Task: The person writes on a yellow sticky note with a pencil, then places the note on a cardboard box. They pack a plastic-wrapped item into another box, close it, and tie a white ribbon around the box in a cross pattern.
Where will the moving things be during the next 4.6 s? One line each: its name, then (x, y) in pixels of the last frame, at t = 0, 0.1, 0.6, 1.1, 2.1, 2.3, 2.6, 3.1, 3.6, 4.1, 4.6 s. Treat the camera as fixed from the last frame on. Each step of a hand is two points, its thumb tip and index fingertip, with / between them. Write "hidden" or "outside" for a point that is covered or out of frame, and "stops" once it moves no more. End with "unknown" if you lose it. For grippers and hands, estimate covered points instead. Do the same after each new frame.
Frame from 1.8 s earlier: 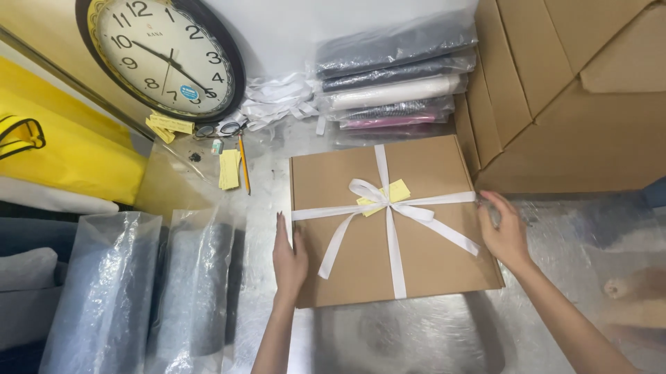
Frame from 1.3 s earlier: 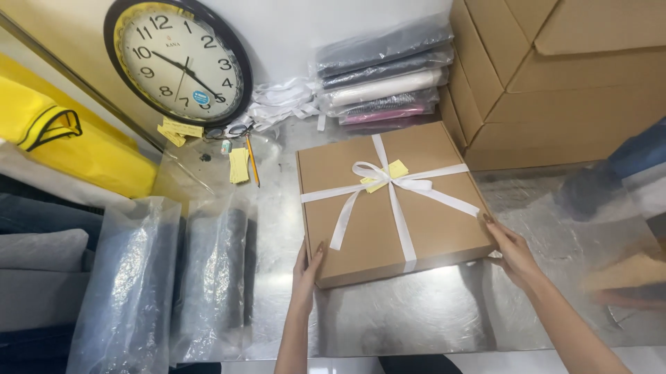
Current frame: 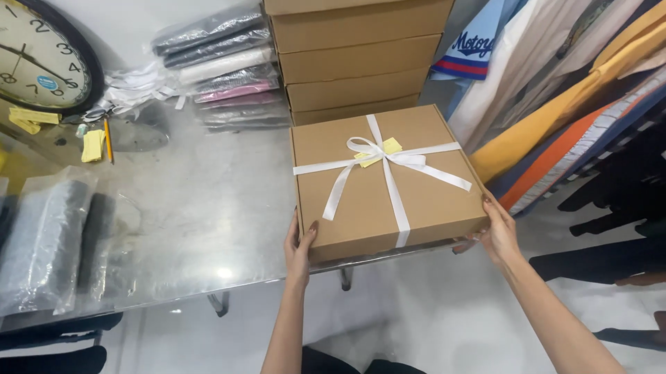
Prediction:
yellow sticky note: (379, 153) (382, 154) (382, 169) stops
cardboard box tied with white bow: (387, 182) (391, 183) (391, 195) stops
plain cardboard box with hinged lid: hidden hidden hidden hidden outside outside outside outside outside (152, 155) (215, 198)
left hand: (321, 225)/(299, 204) (328, 227)/(305, 207) (329, 242)/(310, 226) (240, 118)/(237, 88) outside outside outside unknown
right hand: (483, 201)/(484, 189) (485, 200)/(486, 189) (478, 212)/(477, 196) (462, 112)/(451, 107) outside outside outside outside (209, 2)/outside (209, 233)/(184, 161) (276, 238)/(279, 184)

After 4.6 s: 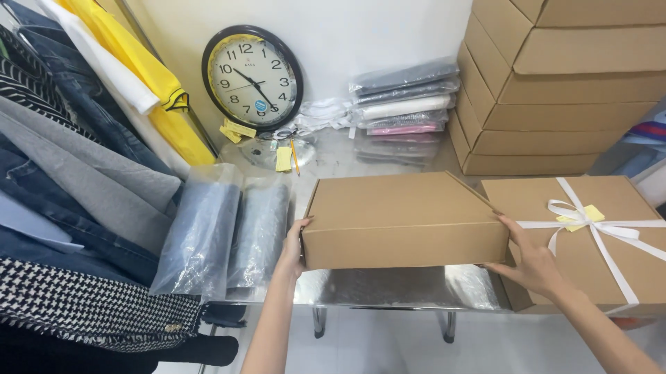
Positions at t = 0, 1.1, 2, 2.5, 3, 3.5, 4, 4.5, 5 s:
plain cardboard box with hinged lid: (401, 220) (408, 222) (400, 168) (399, 169) (402, 169) (387, 168) stops
plastic-wrapped blue garment: (200, 231) (200, 231) (200, 231) (200, 231) (200, 231) (200, 231) (208, 229) (204, 235) (229, 207)
left hand: (308, 221)/(315, 221) (315, 240)/(331, 239) (312, 119)/(317, 105) (333, 155)/(326, 140) (334, 149)/(328, 143) (247, 185)/(240, 172) (174, 238)/(164, 241) (187, 230)/(190, 240) (204, 207)/(208, 216)
right hand: (487, 268)/(499, 217) (513, 223)/(506, 219) (492, 100)/(491, 93) (470, 156)/(473, 145) (467, 147)/(468, 140) (374, 135)/(377, 122) (234, 219)/(246, 217) (205, 218)/(230, 226) (234, 193)/(256, 197)

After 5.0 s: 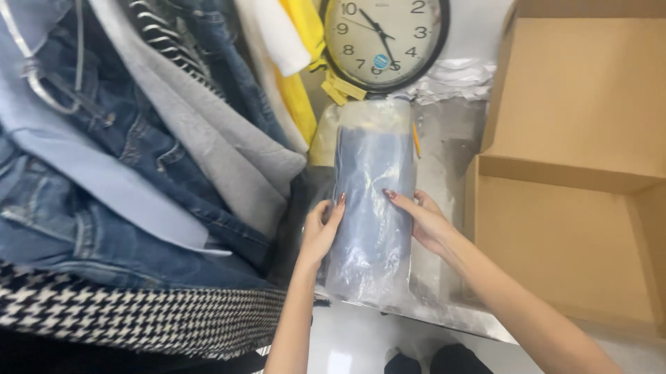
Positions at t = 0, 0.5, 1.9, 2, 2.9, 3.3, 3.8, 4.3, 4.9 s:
plain cardboard box with hinged lid: (578, 177) (578, 177) (578, 177) (578, 177) (556, 179) (562, 164) (594, 202) (652, 236) (582, 225)
plastic-wrapped blue garment: (371, 203) (567, 189) (575, 243) (569, 234) (569, 234) (569, 234) (569, 234) (569, 234) hidden
left hand: (343, 199)/(336, 203) (540, 167)/(527, 164) (546, 195)/(544, 183) (527, 178)/(531, 166) (470, 129)/(469, 131) (486, 125)/(480, 112) (488, 158)/(485, 137) (521, 219)/(539, 171) (476, 263)/(490, 259)
right hand: (388, 190)/(398, 191) (574, 209)/(558, 202) (597, 260)/(584, 287) (640, 268)/(627, 279) outside outside outside outside outside

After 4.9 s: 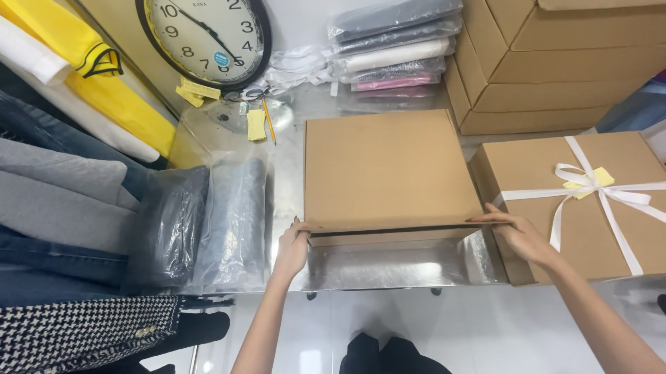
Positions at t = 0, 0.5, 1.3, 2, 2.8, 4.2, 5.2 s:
plain cardboard box with hinged lid: (390, 179) (386, 177) (422, 175) (410, 154) (413, 169) (390, 185) (401, 203)
left hand: (305, 233)/(322, 226) (313, 238)/(322, 231) (279, 170)/(297, 154) (283, 156)/(286, 149) (341, 203)/(337, 146) (319, 229)/(311, 226) (270, 129)/(284, 136)
right hand: (501, 228)/(469, 223) (484, 238)/(464, 222) (569, 165)/(534, 146) (569, 131)/(530, 129) (486, 200)/(485, 134) (468, 221)/(474, 219) (356, 106)/(359, 120)

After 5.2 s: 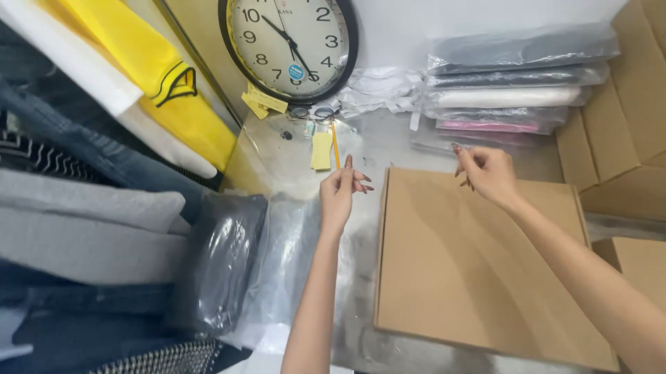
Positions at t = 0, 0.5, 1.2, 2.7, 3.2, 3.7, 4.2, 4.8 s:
long white ribbon: hidden (372, 92) (377, 87) (497, 222) (485, 238) (467, 240) (461, 265) (456, 261)
left hand: (351, 167)/(365, 177) (354, 127)/(359, 130) (363, 117)/(368, 119) (519, 216)/(514, 211) (466, 235)/(488, 221) (456, 237)/(475, 216) (445, 217)/(431, 195) (467, 163)/(467, 161)
right hand: (458, 153)/(457, 170) (381, 95)/(378, 86) (384, 84)/(382, 76) (569, 190)/(533, 163) (513, 187)/(489, 169) (493, 171)/(466, 172) (519, 172)/(495, 188) (493, 196)/(477, 203)

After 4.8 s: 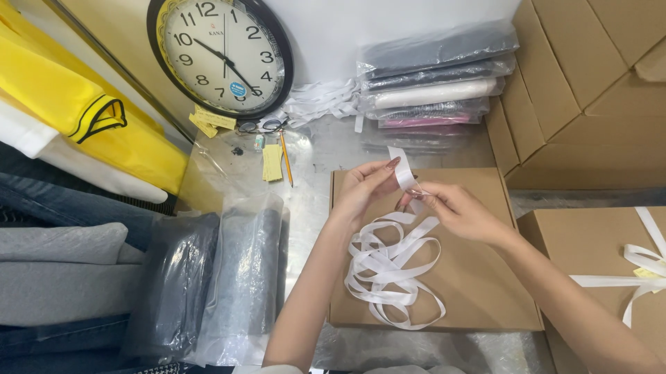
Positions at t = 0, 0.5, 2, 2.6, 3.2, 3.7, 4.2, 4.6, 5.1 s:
long white ribbon: (393, 262) (394, 264) (388, 268) (388, 259) (439, 254) (441, 255) (433, 259) (435, 245) (449, 242)
left hand: (394, 166)/(397, 163) (385, 171)/(391, 166) (400, 176)/(398, 168) (323, 142)/(327, 140) (221, 170)/(221, 170) (284, 158)/(260, 138) (386, 172)/(390, 139) (310, 161)/(317, 136) (232, 175)/(236, 160)
right hand: (415, 196)/(404, 204) (461, 141)/(436, 142) (403, 191)/(406, 182) (399, 189)/(398, 216) (456, 171)/(474, 197) (430, 160)/(445, 184) (405, 160)/(417, 186) (410, 153)/(431, 171) (456, 158)/(490, 172)

